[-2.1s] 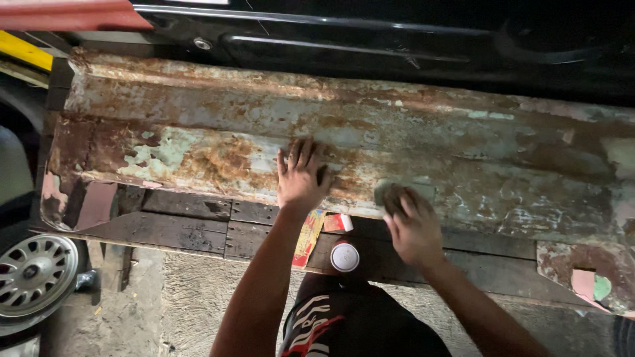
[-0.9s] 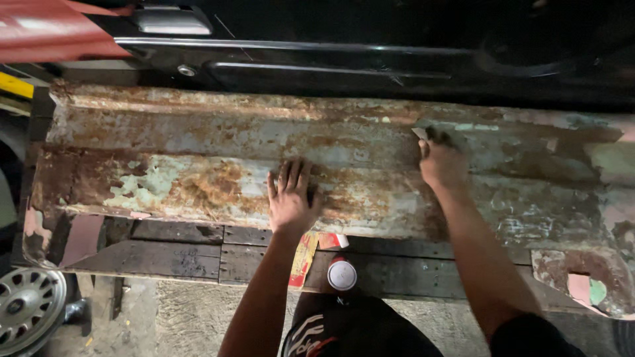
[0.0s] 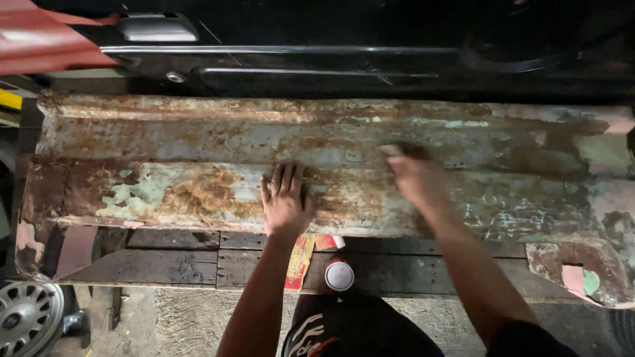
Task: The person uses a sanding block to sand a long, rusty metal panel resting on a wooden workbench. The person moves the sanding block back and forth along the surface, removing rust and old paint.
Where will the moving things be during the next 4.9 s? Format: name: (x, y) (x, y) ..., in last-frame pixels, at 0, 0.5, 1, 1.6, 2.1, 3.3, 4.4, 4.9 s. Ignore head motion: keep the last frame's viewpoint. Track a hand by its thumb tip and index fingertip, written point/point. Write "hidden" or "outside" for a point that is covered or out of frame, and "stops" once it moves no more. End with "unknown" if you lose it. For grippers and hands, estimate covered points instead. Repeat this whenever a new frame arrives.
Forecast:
gray-green sanding pad: (401, 156) (429, 162) (432, 170) (431, 170) (431, 170) (395, 136) (384, 165) (376, 128)
left hand: (311, 190)/(299, 162) (312, 191)/(300, 161) (311, 188)/(299, 160) (312, 187)/(301, 160) (311, 188)/(300, 159) (393, 157)/(399, 135) (385, 186)/(395, 160) (354, 164)/(382, 139)
right hand: (395, 161)/(396, 165) (449, 166)/(449, 152) (458, 171)/(464, 164) (482, 166)/(478, 167) (452, 157)/(459, 147) (470, 173)/(476, 159) stops

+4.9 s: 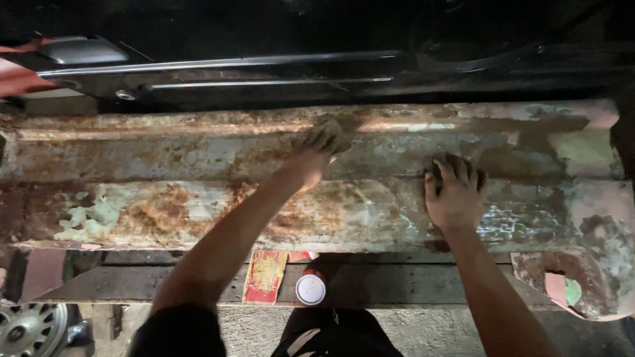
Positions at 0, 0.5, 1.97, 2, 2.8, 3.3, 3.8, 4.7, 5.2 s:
gray-green sanding pad: (329, 138) (341, 126) (334, 142) (332, 143) (351, 168) (351, 172) (351, 174) (363, 182) (339, 144)
left hand: (313, 175)/(341, 147) (350, 153)/(349, 129) (338, 163)/(346, 143) (335, 161)/(343, 142) (366, 186)/(366, 161) (364, 195)/(368, 172) (364, 192)/(365, 173) (370, 206)/(379, 182) (345, 170)/(343, 159)

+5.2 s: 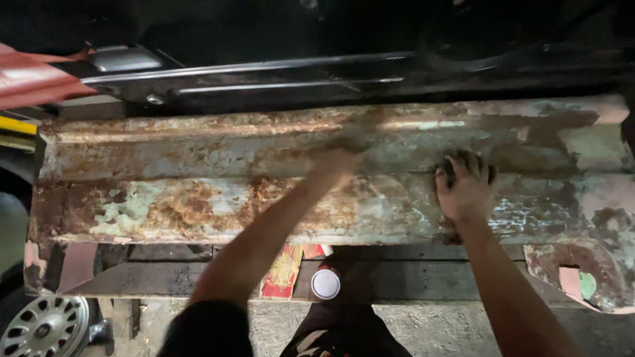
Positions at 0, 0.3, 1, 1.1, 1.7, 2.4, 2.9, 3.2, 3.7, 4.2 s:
gray-green sanding pad: (349, 142) (384, 140) (345, 129) (338, 130) (334, 127) (345, 143) (342, 148) (344, 139) (342, 133) (351, 132)
left hand: (355, 167)/(353, 157) (389, 165)/(395, 149) (346, 158)/(346, 157) (339, 160)/(339, 157) (338, 159)/(338, 155) (352, 166)/(353, 153) (355, 184)/(358, 157) (342, 168)/(346, 157) (368, 142)/(359, 135) (369, 145)/(362, 148)

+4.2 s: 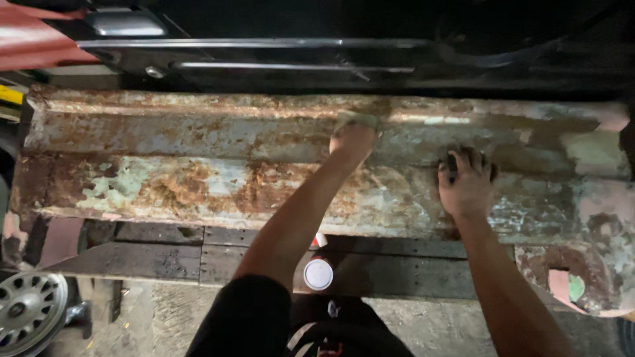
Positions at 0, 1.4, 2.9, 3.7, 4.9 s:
gray-green sanding pad: (357, 124) (364, 145) (356, 159) (382, 133) (364, 198)
left hand: (375, 138)/(367, 141) (367, 165)/(364, 166) (365, 184)/(363, 173) (397, 146)/(395, 143) (360, 219)/(355, 217)

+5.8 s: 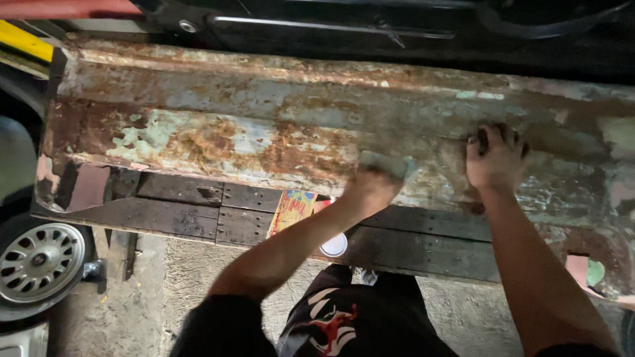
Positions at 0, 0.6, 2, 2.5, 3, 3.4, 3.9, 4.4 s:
gray-green sanding pad: (385, 167) (376, 168) (400, 172) (400, 166) (394, 165) (382, 159) (379, 159) (369, 155)
left hand: (390, 184)/(391, 182) (385, 181)/(377, 181) (404, 197)/(403, 195) (407, 191)/(407, 189) (402, 184)/(402, 181) (386, 180)/(382, 176) (394, 174)/(387, 175) (387, 170)/(375, 175)
right hand: (472, 141)/(483, 127) (471, 142)/(482, 128) (472, 144)/(483, 128) (472, 144)/(484, 128) (474, 144)/(487, 130) (474, 145)/(486, 131) (474, 146)/(487, 131) (427, 191)/(452, 160)

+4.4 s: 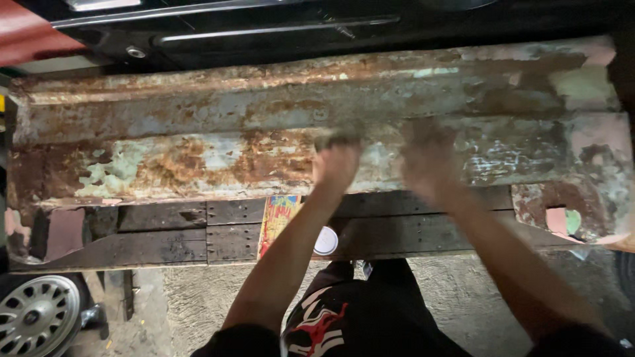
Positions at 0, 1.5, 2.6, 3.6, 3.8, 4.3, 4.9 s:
gray-green sanding pad: (338, 142) (324, 137) (330, 126) (328, 126) (334, 123) (321, 127) (363, 129)
left hand: (358, 154)/(348, 161) (338, 150)/(333, 155) (354, 138)/(344, 144) (336, 140)/(327, 136) (351, 144)/(341, 142) (336, 141)/(316, 140) (377, 144)/(370, 142)
right hand: (398, 168)/(417, 134) (369, 129)/(369, 102) (452, 105)/(461, 88) (550, 98)/(560, 89) (527, 109)/(542, 93) (547, 93)/(564, 91) (505, 107)/(521, 87)

